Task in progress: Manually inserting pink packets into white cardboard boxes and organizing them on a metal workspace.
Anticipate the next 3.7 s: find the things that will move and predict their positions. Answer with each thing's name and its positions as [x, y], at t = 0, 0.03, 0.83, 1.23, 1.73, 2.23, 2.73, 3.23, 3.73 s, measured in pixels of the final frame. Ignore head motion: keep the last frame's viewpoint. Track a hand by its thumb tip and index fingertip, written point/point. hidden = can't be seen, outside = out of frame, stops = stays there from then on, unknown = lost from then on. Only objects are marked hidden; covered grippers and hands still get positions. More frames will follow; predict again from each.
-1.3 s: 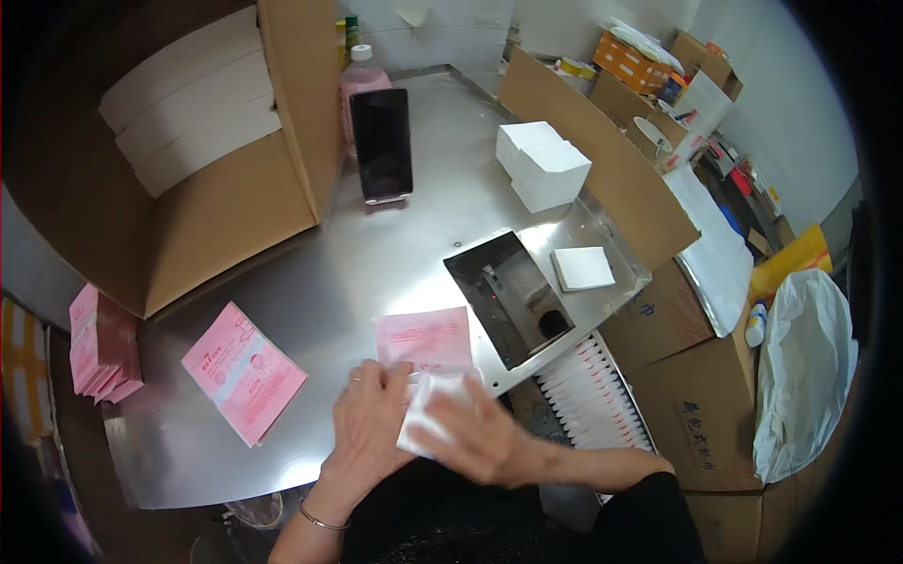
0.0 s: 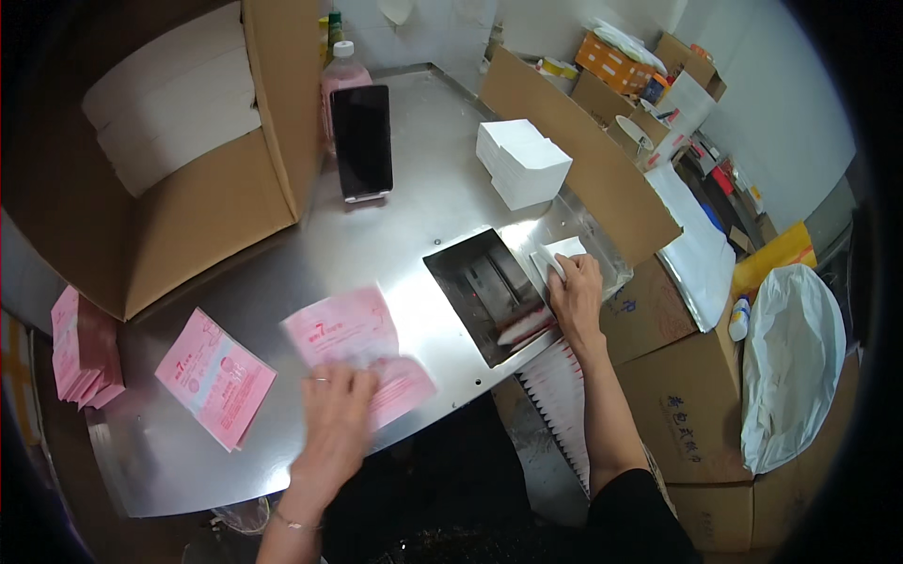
pink packet: [358, 355] [363, 350] [416, 365] [389, 355] [379, 354] [384, 366] stops
tall stack of white pads: [523, 164] [523, 164] [523, 164] [523, 164] [523, 164] [505, 160] [544, 230] stops
white folded pad: [563, 257] [561, 255] [450, 305] [387, 382] [361, 371] [385, 390] [390, 393] stops
white folded pad: hidden hidden [561, 264] [561, 264] [572, 234] [512, 141] hidden hidden hidden
left hand: [353, 394]/[354, 385] [368, 390]/[372, 382] [405, 415]/[406, 379] [397, 398]/[370, 342] [412, 392]/[374, 347] [390, 396]/[366, 365] [390, 398]/[368, 375] [390, 389]/[368, 365] [393, 385]/[370, 361]
right hand: [550, 269]/[554, 258] [551, 268]/[555, 255] [472, 338]/[462, 312] [394, 388]/[384, 367] [566, 244]/[567, 250] [508, 152]/[519, 160] [511, 183]/[519, 192] [586, 189]/[592, 182] [549, 233]/[558, 239]

